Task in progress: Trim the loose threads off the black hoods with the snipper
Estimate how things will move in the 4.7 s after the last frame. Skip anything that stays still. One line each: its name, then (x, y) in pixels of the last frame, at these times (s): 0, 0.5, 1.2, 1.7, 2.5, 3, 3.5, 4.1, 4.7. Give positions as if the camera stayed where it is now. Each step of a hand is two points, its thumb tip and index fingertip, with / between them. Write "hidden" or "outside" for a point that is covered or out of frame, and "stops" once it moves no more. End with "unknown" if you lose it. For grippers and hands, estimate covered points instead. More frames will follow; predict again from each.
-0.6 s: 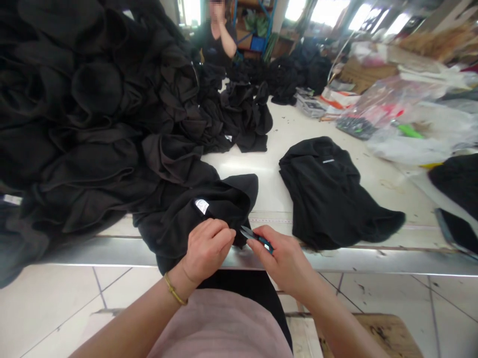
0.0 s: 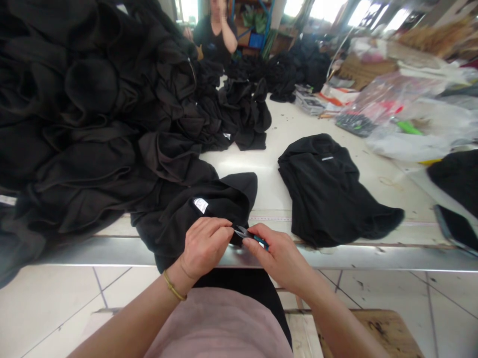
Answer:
blue-handled thread snipper: (250, 236) (249, 236) (280, 219) (249, 234) (245, 194) (288, 218) (237, 246) (231, 242) (241, 246)
black fabric hood: (196, 214) (196, 214) (195, 212) (196, 217) (203, 234) (219, 218) (215, 231) (214, 241) (216, 246)
left hand: (227, 232)/(233, 234) (229, 231)/(231, 235) (233, 224)/(234, 222) (229, 228)/(227, 228) (185, 204)/(192, 198) (205, 233)/(212, 225) (211, 229)/(217, 216) (221, 237)/(222, 225) (217, 239)/(217, 216)
right hand: (248, 239)/(246, 239) (247, 238)/(244, 239) (277, 218)/(264, 217) (249, 238)/(246, 229) (240, 195)/(245, 185) (274, 217)/(281, 208) (234, 253)/(234, 237) (231, 249)/(229, 236) (238, 249)/(234, 240)

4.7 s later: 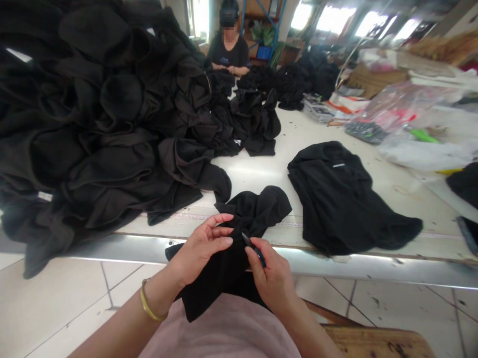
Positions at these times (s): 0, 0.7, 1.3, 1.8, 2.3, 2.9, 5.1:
blue-handled thread snipper: (254, 249) (268, 247) (264, 251) (253, 251) (255, 239) (262, 232) hidden
left hand: (233, 240)/(231, 218) (236, 239)/(227, 214) (237, 238)/(241, 234) (241, 243)/(239, 223) (244, 243)/(238, 224) (235, 241)/(242, 237) unknown
right hand: (251, 251)/(248, 243) (254, 248)/(260, 233) (261, 255)/(257, 247) (250, 251)/(249, 244) (246, 243)/(254, 226) (262, 231)/(261, 216) unknown

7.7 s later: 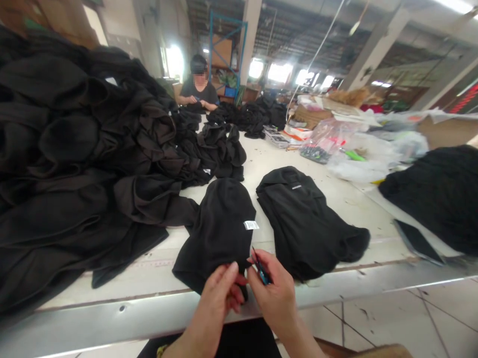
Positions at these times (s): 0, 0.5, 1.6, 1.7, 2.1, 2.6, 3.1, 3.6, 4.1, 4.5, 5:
blue-handled thread snipper: (260, 270) (221, 269) (204, 281) (197, 281) (209, 280) (199, 277) (198, 281) (196, 279) (223, 263) (222, 284) (216, 283)
black fabric hood: (219, 236) (196, 244) (195, 244) (196, 245) (194, 246) (193, 247) (194, 249) (196, 248) (199, 256) stops
left hand: (235, 268)/(241, 277) (164, 246)/(170, 244) (173, 260)/(175, 269) (174, 260)/(175, 269) (176, 266)/(182, 269) (184, 277)/(185, 268) (187, 282)/(186, 273) (190, 279)/(190, 268) (189, 273)/(190, 247) (201, 288)/(204, 260) (204, 296)/(208, 260)
right hand: (251, 265)/(249, 252) (216, 275)/(212, 258) (201, 287)/(201, 269) (198, 292)/(197, 273) (201, 285)/(207, 262) (199, 283)/(195, 281) (198, 286)/(196, 287) (202, 280)/(200, 289) (209, 272)/(210, 271) (222, 294)/(221, 276) (219, 294)/(218, 280)

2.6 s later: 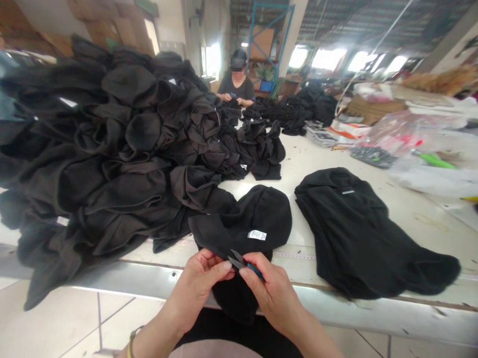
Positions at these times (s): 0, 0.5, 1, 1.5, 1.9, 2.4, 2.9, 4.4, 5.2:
blue-handled thread snipper: (244, 265) (243, 268) (240, 266) (268, 257) (268, 277) (258, 274) (267, 280) (355, 244) (315, 289)
black fabric hood: (240, 236) (240, 238) (241, 237) (245, 245) (244, 244) (245, 246) (246, 244) (241, 275) (244, 275)
left hand: (234, 261)/(232, 254) (236, 266)/(231, 258) (238, 264)/(234, 254) (239, 258)/(236, 235) (248, 274)/(248, 250) (250, 283)/(252, 251) (252, 289)/(252, 252) unknown
right hand: (245, 270)/(240, 267) (243, 273)/(240, 273) (247, 268)/(243, 276) (255, 263)/(254, 262) (269, 286)/(265, 268) (263, 285)/(260, 272) (262, 287)/(265, 270) (325, 239)/(328, 239) (306, 280)/(312, 286)

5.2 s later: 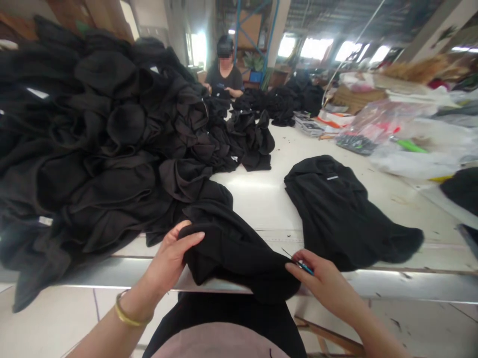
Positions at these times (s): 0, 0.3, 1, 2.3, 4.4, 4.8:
blue-handled thread snipper: (300, 264) (275, 249) (249, 243) (236, 245) (305, 257) (297, 239)
black fabric hood: (235, 257) (236, 253) (227, 253) (233, 250) (232, 279) (228, 282)
left hand: (203, 229)/(195, 232) (209, 227)/(214, 217) (219, 229)/(228, 224) (230, 250)/(235, 235) unknown
right hand: (292, 256)/(298, 262) (272, 250)/(264, 237) (246, 247)/(245, 237) (240, 252)/(242, 240) (292, 264)/(291, 263) (283, 242)/(287, 240)

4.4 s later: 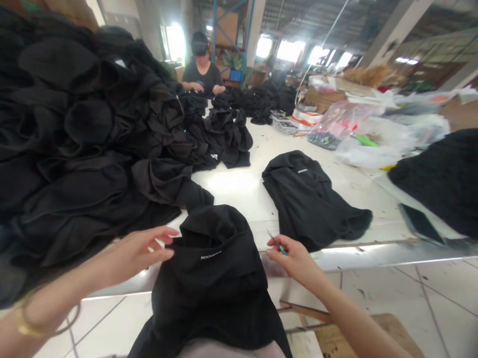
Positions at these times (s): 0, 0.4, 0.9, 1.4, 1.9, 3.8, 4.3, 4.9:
blue-handled thread snipper: (278, 245) (273, 230) (265, 226) (246, 209) (253, 229) (262, 257) (239, 258) (320, 157)
black fabric hood: (213, 273) (209, 278) (205, 264) (214, 259) (213, 262) (313, 199) (313, 199) (306, 204)
black fabric hood: (172, 184) (172, 184) (172, 184) (172, 184) (172, 184) (207, 212) (214, 232) (247, 230)
right hand: (267, 253)/(267, 252) (260, 234)/(264, 232) (263, 232)/(264, 228) (244, 212)/(246, 205) (252, 236)/(251, 232) (264, 261)/(251, 253) (233, 261)/(227, 254) (308, 159)/(311, 156)

